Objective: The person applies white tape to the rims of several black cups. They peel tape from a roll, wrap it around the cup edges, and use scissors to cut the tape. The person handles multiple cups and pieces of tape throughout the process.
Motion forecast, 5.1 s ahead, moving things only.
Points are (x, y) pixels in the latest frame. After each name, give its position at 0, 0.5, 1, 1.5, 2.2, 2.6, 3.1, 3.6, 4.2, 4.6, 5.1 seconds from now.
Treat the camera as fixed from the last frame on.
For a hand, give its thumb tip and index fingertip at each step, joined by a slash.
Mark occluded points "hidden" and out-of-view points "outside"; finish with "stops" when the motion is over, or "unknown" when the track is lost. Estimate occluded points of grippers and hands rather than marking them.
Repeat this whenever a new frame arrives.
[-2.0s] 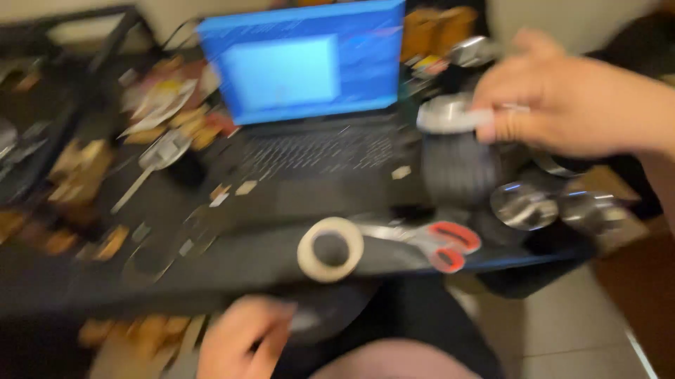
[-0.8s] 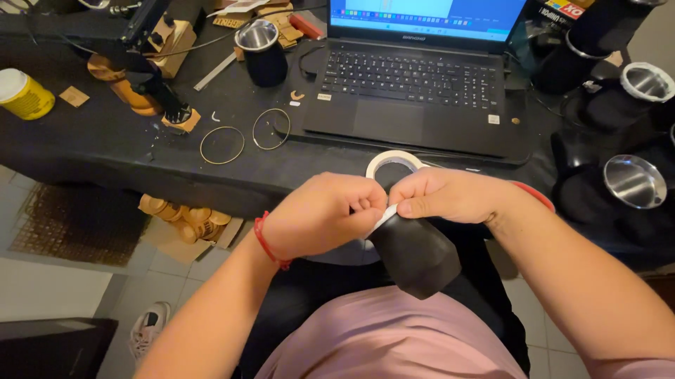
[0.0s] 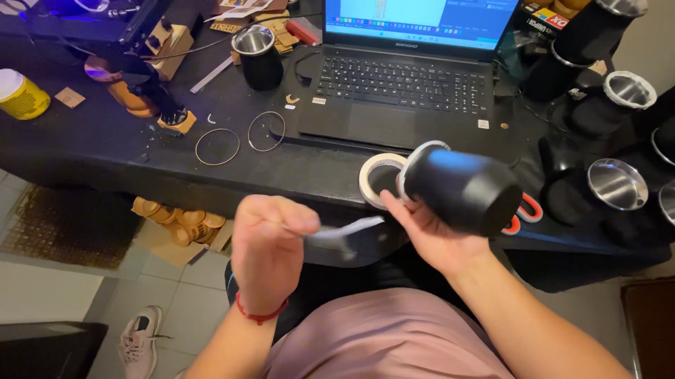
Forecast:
black cup with steel rim: (461, 189) (465, 196) (451, 227) (385, 257) (394, 258) (393, 238) (401, 224) (397, 208) (396, 230) (423, 243) (461, 252)
short white tape strip: (343, 230) (224, 223) (183, 206) (194, 189) stops
long white tape strip: hidden hidden hidden (386, 217) (390, 224) (384, 221) (397, 205) (392, 204) (384, 207) (359, 225) (336, 225)
left hand: (279, 224)/(275, 225) (216, 189)/(217, 192) (182, 172)/(159, 140) (270, 206)/(274, 184) (365, 226)/(366, 225) (376, 239)/(375, 217) (385, 215)/(388, 213) (369, 215)/(375, 214) (369, 218)/(363, 230) (310, 248)/(296, 254) (231, 225)/(235, 227)
right hand: (442, 177)/(440, 180) (474, 170)/(460, 163) (464, 208)/(433, 193) (412, 218)/(403, 228) (456, 227)/(373, 185) (387, 246)/(386, 166) (381, 253)/(393, 157) (375, 250)/(386, 155) (390, 242)/(373, 169) (467, 220)/(364, 191) (491, 214)/(376, 193)

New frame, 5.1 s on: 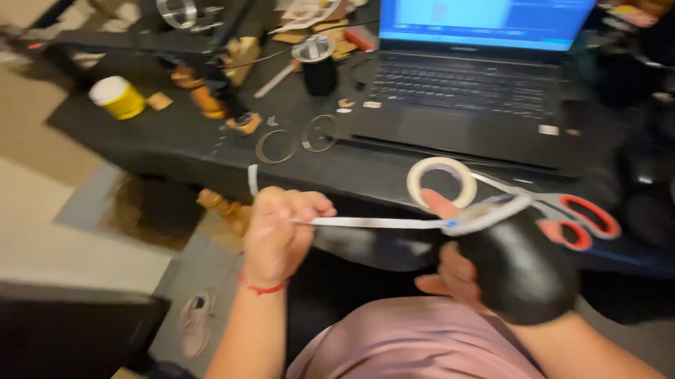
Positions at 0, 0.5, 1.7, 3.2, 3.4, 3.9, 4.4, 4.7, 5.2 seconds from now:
black cup with steel rim: (515, 261) (484, 293) (391, 263) (388, 252) (407, 230) (405, 205) (400, 212) stops
long white tape strip: (385, 223) (348, 220) (287, 219) (290, 177) stops
curled translucent tape strip: hidden hidden hidden hidden hidden (380, 220) (366, 221) (365, 225) (370, 230)
left hand: (289, 217)/(292, 219) (260, 210)/(273, 208) (319, 204)/(328, 183) (265, 180)/(284, 213) (275, 210)/(278, 218) (383, 221)/(372, 225) (356, 221)/(352, 236) (365, 237)/(359, 221) (368, 228)/(369, 232)
right hand: (551, 224)/(425, 196) (516, 258)/(395, 231) (389, 269)/(370, 195) (397, 262)/(386, 188) (427, 228)/(412, 172) (384, 242)/(454, 162) (380, 250)/(443, 169) (385, 253)/(443, 169) (382, 247)/(423, 184)

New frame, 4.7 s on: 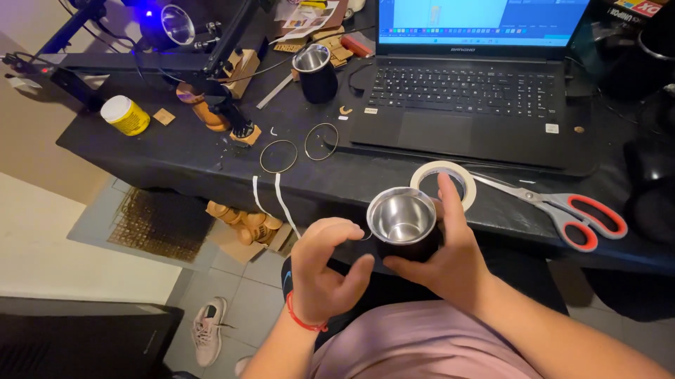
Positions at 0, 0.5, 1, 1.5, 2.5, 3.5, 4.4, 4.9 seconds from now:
black cup with steel rim: (404, 224) (402, 226) (407, 232) (408, 236) (437, 277) (379, 164) (386, 163) (386, 163)
curled translucent tape strip: (368, 236) (372, 243) (362, 237) (367, 236) (325, 213) (311, 237) (347, 245) (351, 250)
left hand: (366, 251)/(359, 236) (368, 243)/(369, 247) (335, 234)/(340, 226) (358, 239)/(359, 225) (310, 212)/(317, 208) (310, 249)/(308, 233) (341, 258)/(344, 244) (345, 256)/(326, 261)
right hand: (389, 264)/(444, 177) (386, 258)/(424, 194) (391, 266)/(428, 202) (395, 274)/(432, 211) (469, 311)/(436, 190) (355, 188)/(397, 115) (361, 244)/(358, 243) (380, 249)/(383, 260)

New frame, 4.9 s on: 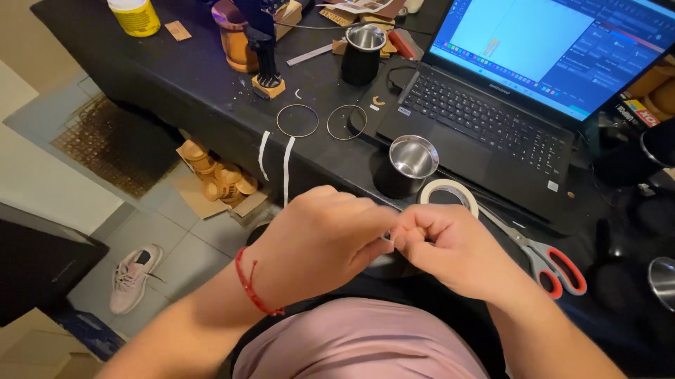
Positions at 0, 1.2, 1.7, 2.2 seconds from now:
left hand: (389, 240)/(371, 239) (267, 234)/(269, 238) (230, 122)/(234, 121) (227, 104)/(224, 107)
right hand: (409, 245)/(411, 255) (487, 279)/(478, 283) (458, 268)/(451, 270) (452, 273)/(445, 277)

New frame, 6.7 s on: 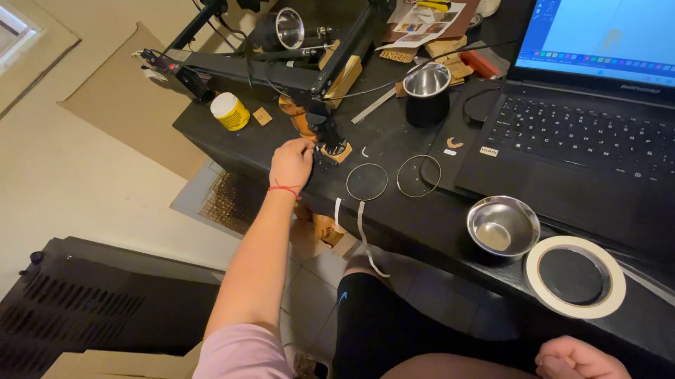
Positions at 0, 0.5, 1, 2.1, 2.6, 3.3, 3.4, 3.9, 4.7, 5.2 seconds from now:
curled translucent tape strip: hidden hidden hidden outside outside (479, 367) (471, 355) (462, 348) (448, 357) (433, 338)
left hand: (304, 151)/(313, 148) (301, 148)/(309, 148) (292, 139)/(302, 132) outside outside (470, 368)/(474, 365) (463, 355)/(462, 343) (455, 329)/(438, 291) (434, 332)/(428, 302) (425, 346)/(421, 283)

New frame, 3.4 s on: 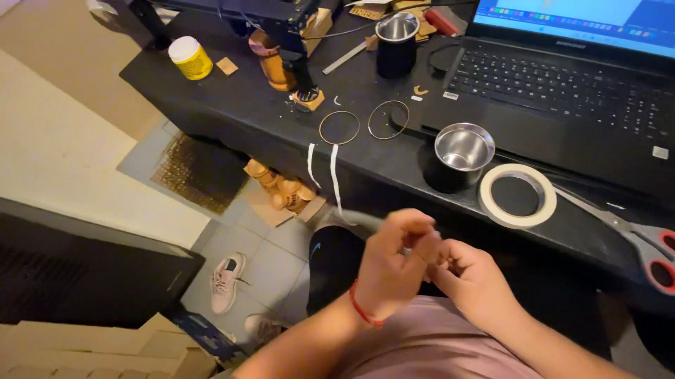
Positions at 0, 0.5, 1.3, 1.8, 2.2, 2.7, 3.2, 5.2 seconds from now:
curled translucent tape strip: (435, 244) (426, 241) (415, 250) (404, 230) (396, 269) (389, 273) (387, 266) hidden
left hand: (430, 236)/(429, 227) (422, 221)/(407, 192) (405, 224)/(400, 200) (397, 239)/(394, 185) (400, 256)/(399, 202) (392, 253)/(396, 215) (386, 250)/(385, 211) (413, 196)/(406, 206)
right hand: (428, 267)/(437, 274) (432, 264)/(429, 274) (421, 270)/(431, 282) (416, 237)/(410, 226) (409, 246)/(407, 243) (411, 257)/(405, 238) (397, 250)/(400, 220) outside

